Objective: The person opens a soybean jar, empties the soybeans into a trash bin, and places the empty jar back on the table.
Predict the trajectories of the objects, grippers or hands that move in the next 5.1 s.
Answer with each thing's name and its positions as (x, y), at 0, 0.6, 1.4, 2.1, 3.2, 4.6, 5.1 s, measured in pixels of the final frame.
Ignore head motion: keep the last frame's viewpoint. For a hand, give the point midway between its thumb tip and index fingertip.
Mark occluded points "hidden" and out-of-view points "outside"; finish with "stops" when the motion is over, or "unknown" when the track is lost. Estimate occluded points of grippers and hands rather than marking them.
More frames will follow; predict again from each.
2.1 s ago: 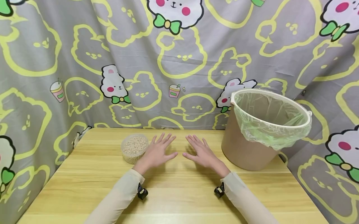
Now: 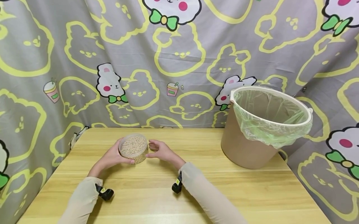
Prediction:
clear plastic jar: (134, 150) (139, 149) (172, 126) (187, 128) (189, 126) stops
translucent round lid: (134, 146) (139, 144) (172, 122) (188, 124) (188, 123) stops
soybeans: (134, 149) (139, 148) (172, 126) (187, 126) (188, 125) stops
left hand: (131, 149) (137, 149) (169, 127) (183, 123) (188, 122) (186, 121) (185, 119)
right hand: (147, 148) (148, 148) (178, 127) (188, 129) stops

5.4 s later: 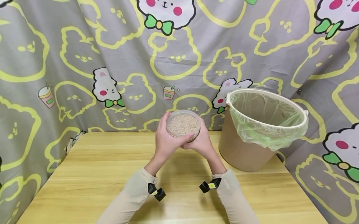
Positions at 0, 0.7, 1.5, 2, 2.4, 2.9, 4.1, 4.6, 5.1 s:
clear plastic jar: (184, 128) (189, 127) (193, 124) (193, 124) (193, 124) (192, 125) (238, 93) (272, 89) (283, 89)
translucent round lid: (183, 124) (176, 118) (157, 128) (160, 147) (161, 153) stops
soybeans: (183, 126) (189, 127) (193, 123) (194, 123) (194, 123) (193, 124) (238, 92) (272, 88) (283, 88)
left hand: (181, 123) (172, 117) (154, 128) (157, 145) (158, 151) (157, 155) (212, 117) (241, 113) (245, 115)
right hand: (186, 130) (187, 127) (195, 124) (196, 124) (195, 124) (194, 125) (238, 91) (274, 86) (286, 88)

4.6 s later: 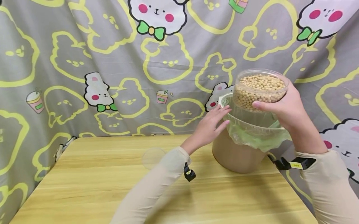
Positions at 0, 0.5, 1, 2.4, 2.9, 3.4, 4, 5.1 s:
clear plastic jar: (260, 91) (270, 92) (275, 93) (275, 93) (272, 93) stops
soybeans: (260, 91) (270, 91) (275, 92) (272, 96) (270, 97) (267, 98) (266, 100) (264, 102)
right hand: (261, 89) (273, 90) (279, 91) (280, 93) (279, 92) (276, 94) stops

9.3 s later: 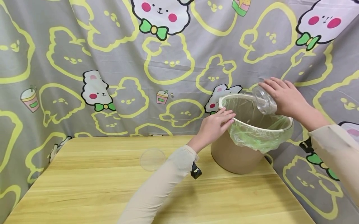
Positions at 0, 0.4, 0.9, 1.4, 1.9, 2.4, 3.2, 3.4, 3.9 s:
clear plastic jar: (265, 100) (264, 96) (263, 99) (262, 102) (256, 101) (250, 98) (213, 109) (198, 123) (189, 144)
left hand: (236, 118) (236, 118) (236, 118) (236, 118) (236, 120) (233, 119) (187, 127) (175, 134) (163, 141)
right hand: (268, 99) (270, 95) (268, 98) (267, 104) (262, 102) (256, 98) (217, 112) (202, 126) (192, 145)

